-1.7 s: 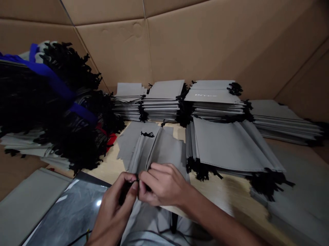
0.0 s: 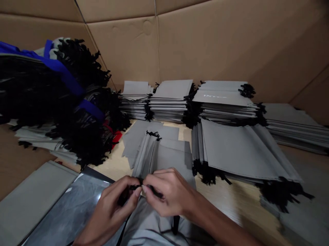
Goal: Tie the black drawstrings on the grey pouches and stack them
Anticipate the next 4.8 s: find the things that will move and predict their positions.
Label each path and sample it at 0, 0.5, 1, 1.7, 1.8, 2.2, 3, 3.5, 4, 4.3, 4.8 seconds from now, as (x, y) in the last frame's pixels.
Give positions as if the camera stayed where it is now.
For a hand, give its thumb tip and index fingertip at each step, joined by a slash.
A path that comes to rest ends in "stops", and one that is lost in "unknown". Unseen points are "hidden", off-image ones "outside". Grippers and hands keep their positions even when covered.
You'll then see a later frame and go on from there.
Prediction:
left hand: (138, 188)/(141, 189) (130, 188)/(127, 203) (132, 187)/(129, 202) (134, 173)/(136, 169) (137, 172)/(139, 169) (143, 171)/(135, 176) (138, 178)/(142, 169) (135, 177)/(133, 172) (134, 184)/(132, 183) (131, 183)/(128, 184) (131, 181)/(133, 187)
right hand: (147, 188)/(150, 195) (147, 190)/(151, 198) (147, 188)/(151, 195) (154, 168)/(154, 171) (154, 167)/(153, 170) (153, 167)/(150, 168) (144, 176)/(135, 162) (145, 173)/(138, 169) (143, 181)/(143, 184) (140, 184)/(143, 185) (141, 180)/(142, 180)

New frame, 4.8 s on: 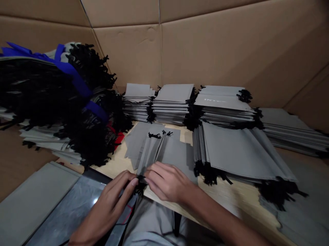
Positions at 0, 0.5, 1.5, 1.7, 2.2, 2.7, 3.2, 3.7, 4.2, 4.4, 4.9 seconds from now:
small bunch of grey drawstring pouches: (155, 156) (157, 156) (158, 157) (158, 156) (157, 156) (158, 157) (158, 157) (162, 152) (158, 154) (157, 155) (159, 157)
left hand: (136, 181)/(138, 187) (132, 176)/(122, 196) (142, 179)/(136, 194) (142, 182)/(145, 188) (139, 174)/(126, 192) (136, 179)/(139, 181) (143, 177)/(128, 192) (132, 163)/(135, 171) unknown
right hand: (146, 181)/(147, 180) (149, 181)/(145, 186) (150, 184)/(150, 190) (151, 182)/(151, 187) (151, 184)/(151, 191) (149, 185)/(148, 187) (149, 185)/(149, 193) (150, 174)/(150, 175) (139, 168)/(140, 170) (144, 170)/(146, 171) (153, 164)/(153, 164)

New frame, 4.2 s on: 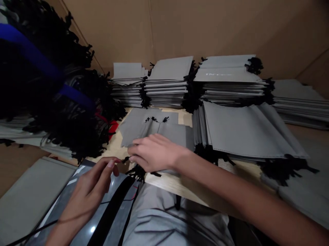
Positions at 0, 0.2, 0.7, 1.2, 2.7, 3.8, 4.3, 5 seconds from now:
right hand: (133, 158)/(135, 159) (139, 159)/(142, 160) (148, 153)/(148, 153) (149, 153)/(151, 153) (156, 158)/(144, 150) (151, 165)/(148, 162) (151, 162)/(147, 161) (152, 163)/(149, 163)

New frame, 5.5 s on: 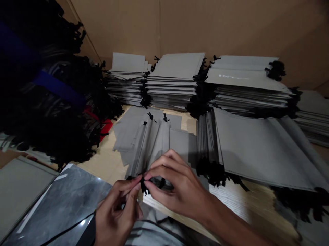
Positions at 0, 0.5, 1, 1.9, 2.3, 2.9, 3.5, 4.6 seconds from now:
small bunch of grey drawstring pouches: (154, 154) (155, 152) (155, 153) (153, 154) (153, 153) (154, 155) (157, 156) (159, 150)
left hand: (139, 185)/(140, 180) (139, 188)/(140, 181) (141, 190)/(143, 184) (137, 190)/(129, 184) (138, 184)/(125, 170) (136, 187)/(129, 171) (136, 194)/(133, 184) (148, 177)/(125, 177)
right hand: (149, 180)/(146, 180) (149, 181)/(146, 178) (151, 184)/(147, 182) (150, 185)/(147, 180) (147, 181)/(146, 180) (139, 188)/(143, 183) (139, 189)/(143, 185) (150, 180)/(147, 178)

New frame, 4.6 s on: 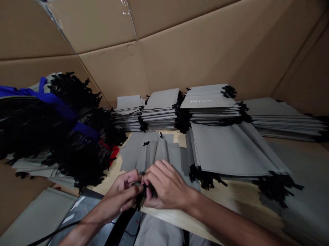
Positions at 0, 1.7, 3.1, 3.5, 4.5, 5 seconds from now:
right hand: (151, 188)/(148, 186) (144, 194)/(150, 188) (152, 188)/(143, 176) (142, 181)/(138, 178) (142, 179)/(139, 177) (144, 179)/(143, 178)

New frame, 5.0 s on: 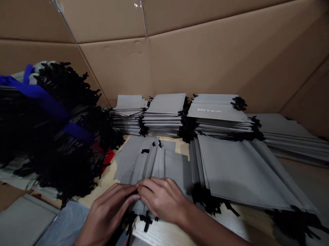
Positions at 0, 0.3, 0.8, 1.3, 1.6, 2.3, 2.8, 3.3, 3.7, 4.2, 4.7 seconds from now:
left hand: (135, 197)/(139, 191) (133, 197)/(135, 195) (130, 195)/(129, 190) (126, 196)/(123, 204) (130, 200)/(132, 189) (130, 196)/(130, 203) (127, 197)/(113, 215) (104, 177)/(105, 201) (132, 198)/(132, 199) (131, 190)/(125, 202) (118, 199)/(118, 199)
right hand: (141, 195)/(139, 193) (145, 195)/(141, 195) (138, 195)/(138, 193) (143, 195)/(139, 195) (142, 196)/(138, 195) (137, 197)/(138, 195) (137, 202)/(140, 204) (139, 195)/(142, 196) (136, 198)/(140, 197) (135, 200)/(140, 202) (135, 200)/(138, 201)

